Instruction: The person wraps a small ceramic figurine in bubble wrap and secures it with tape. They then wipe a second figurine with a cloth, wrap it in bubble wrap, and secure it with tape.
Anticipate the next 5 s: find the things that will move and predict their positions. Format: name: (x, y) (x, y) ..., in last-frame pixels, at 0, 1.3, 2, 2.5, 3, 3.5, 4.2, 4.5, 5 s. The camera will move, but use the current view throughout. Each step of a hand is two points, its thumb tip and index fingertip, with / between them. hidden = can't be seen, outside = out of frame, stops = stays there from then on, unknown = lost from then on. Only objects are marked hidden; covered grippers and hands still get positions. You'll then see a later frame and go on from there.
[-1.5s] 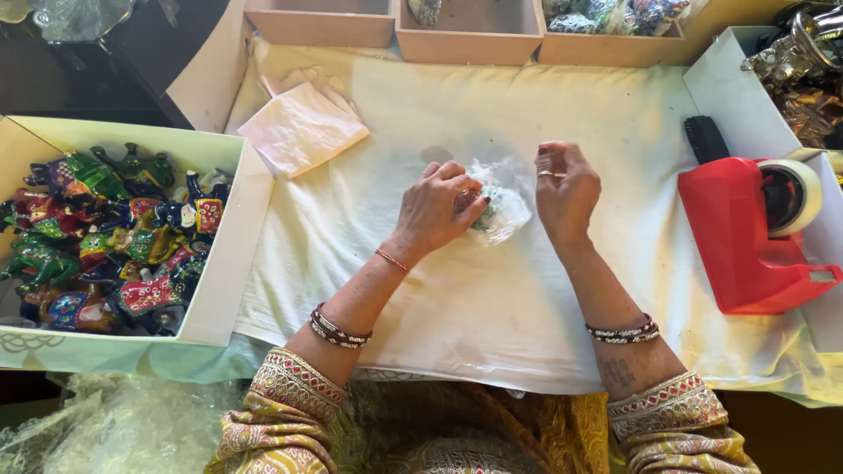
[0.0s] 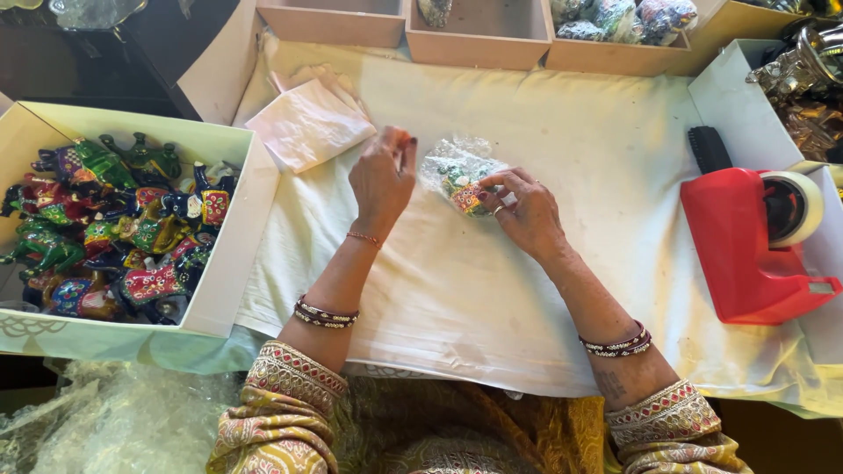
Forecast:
painted figurine in clear plastic wrap: (464, 182) (458, 205) (483, 205) (493, 213) (496, 212) (481, 214) stops
left hand: (413, 142)/(406, 142) (432, 172)/(411, 156) (472, 194)/(471, 182) (485, 226)/(492, 216) (480, 226)/(493, 218) (486, 219)/(478, 192) (484, 213)/(482, 204) stops
right hand: (484, 195)/(482, 182) (477, 207)/(473, 198) (481, 221)/(490, 188) (533, 164)/(539, 169) (515, 175)/(515, 185) (493, 199)/(498, 191) (543, 165)/(534, 162) (511, 187)/(509, 195) (502, 199)/(494, 193)

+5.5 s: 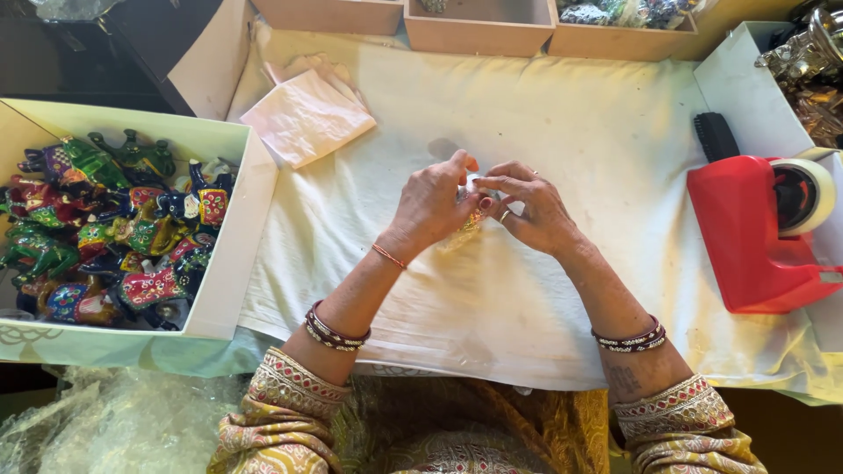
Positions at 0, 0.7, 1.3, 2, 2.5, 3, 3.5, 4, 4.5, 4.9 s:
painted figurine in clear plastic wrap: (469, 211) (470, 217) (474, 214) (475, 187) (477, 185) (462, 180) (457, 177) (465, 191) (469, 184) (469, 185)
left hand: (480, 194)/(472, 167) (475, 202)/(474, 194) (470, 192)/(465, 177) (483, 188)/(477, 163) (497, 189)/(482, 149) (462, 159)/(463, 154) (446, 152)/(450, 150) (472, 178)/(471, 174) (483, 219)/(483, 166) (477, 206)/(478, 166)
right hand: (491, 208)/(473, 182) (498, 181)/(496, 182) (483, 198)/(476, 182) (492, 188)/(499, 159) (503, 174)/(503, 172) (521, 175)/(502, 164) (482, 200)/(479, 189) (467, 211)/(477, 159) (482, 199)/(486, 172) (507, 176)/(498, 166)

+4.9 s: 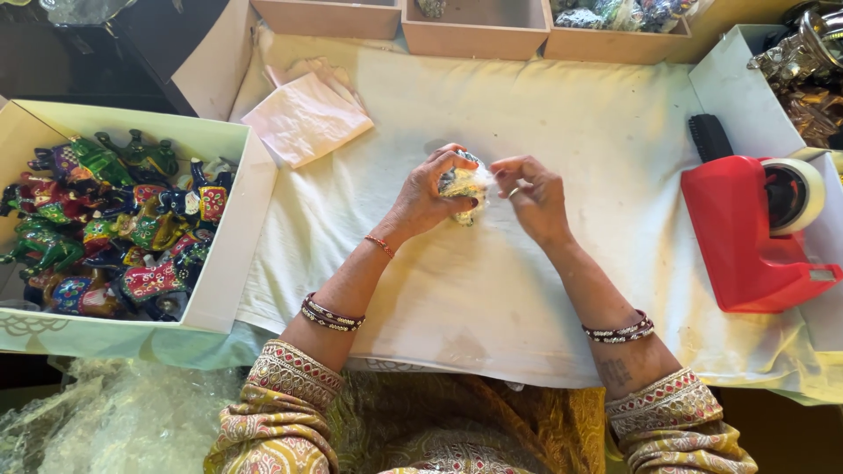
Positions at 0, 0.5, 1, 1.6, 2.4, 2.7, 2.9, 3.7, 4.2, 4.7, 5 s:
right hand: (503, 177)/(494, 168) (487, 179)/(481, 169) (490, 181)/(482, 164) (485, 182)/(477, 175) (487, 175)/(479, 176) (489, 178)/(478, 177) (488, 178)/(480, 172) (484, 181)/(480, 173) (487, 188)/(476, 175) (498, 172)/(490, 157) (514, 164)/(508, 158)

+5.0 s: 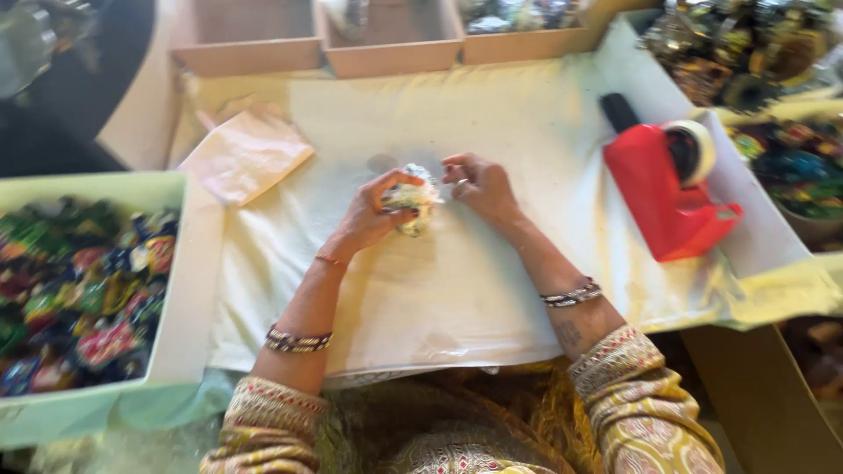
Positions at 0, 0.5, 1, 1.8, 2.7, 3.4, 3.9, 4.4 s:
strip of clear tape: hidden hidden (739, 171) (729, 168) (732, 204) (731, 210) stops
right hand: (452, 168)/(445, 164) (536, 133)/(530, 131) (747, 175)/(757, 180) (740, 176)/(735, 179) (735, 210)/(744, 209) (730, 214)/(729, 216) (754, 203)/(732, 221) (733, 215)/(729, 219)

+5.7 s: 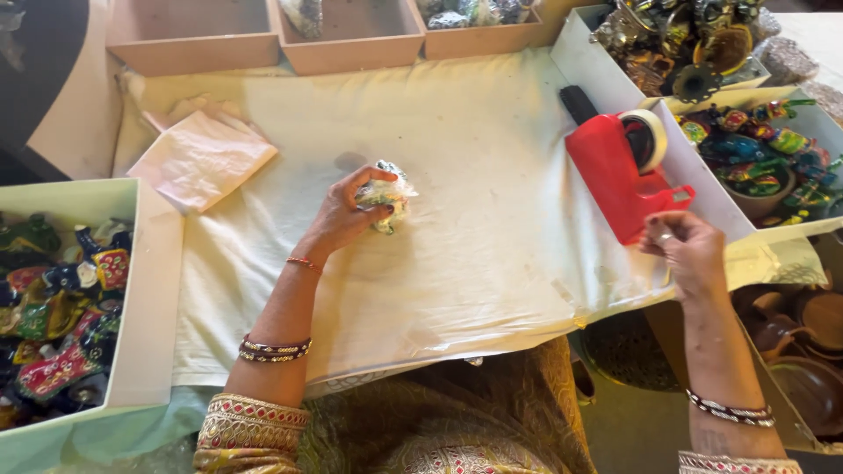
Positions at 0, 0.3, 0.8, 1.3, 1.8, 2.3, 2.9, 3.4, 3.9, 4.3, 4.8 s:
painted figurine in clear plastic wrap: (386, 195) (385, 195) (386, 195) (385, 192) (386, 190) (383, 185) (380, 178) (384, 173) (392, 179) (411, 195) (409, 195)
strip of clear tape: (648, 234) (477, 209) (404, 193) (406, 197) hidden hidden hidden hidden hidden hidden hidden
left hand: (392, 212)/(394, 180) (392, 211)/(394, 180) (394, 211)/(396, 180) (393, 208)/(395, 177) (386, 203)/(384, 168) (385, 197)/(382, 163) (389, 188)/(381, 160) (395, 190)/(347, 131) (387, 175)/(381, 160) (416, 212)/(406, 160) (412, 210)/(419, 180)
right hand: (652, 219)/(652, 222) (476, 199)/(477, 199) (408, 190)/(413, 195) (414, 196)/(417, 190) (423, 176)/(417, 185) (422, 182)/(419, 180) (408, 190)/(416, 164) (406, 201)/(404, 172) (427, 175)/(429, 154) (432, 172)/(431, 163) (431, 170)/(424, 157)

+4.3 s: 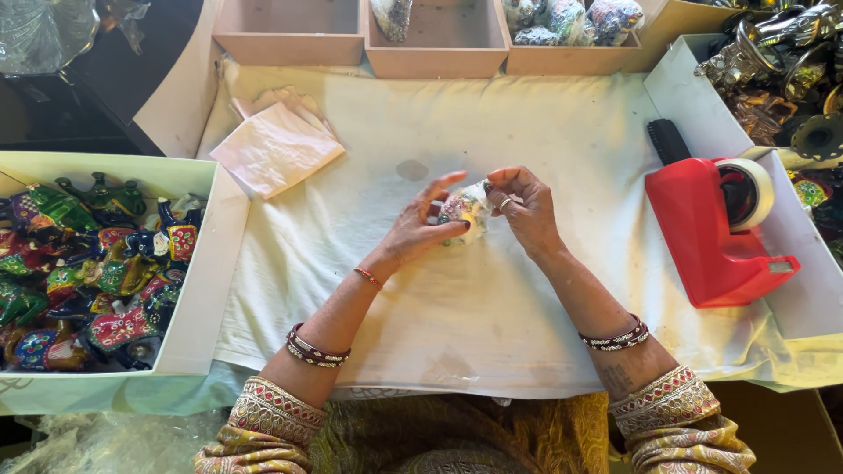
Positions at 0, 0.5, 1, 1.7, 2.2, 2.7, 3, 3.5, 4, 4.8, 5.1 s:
left hand: (466, 230)/(464, 175) (461, 227)/(474, 198) (458, 226)/(470, 200) (454, 226)/(468, 202) (457, 227)/(476, 207) (457, 230)/(471, 210) stops
right hand: (489, 189)/(491, 180) (489, 188)/(484, 173) (481, 204)/(476, 177) (481, 202)/(477, 179) (494, 212)/(481, 180) (483, 198)/(482, 181) (481, 198)/(485, 181) (488, 196)/(486, 181) (523, 178)/(521, 177) (790, 231)/(791, 239) (782, 231)/(778, 236)

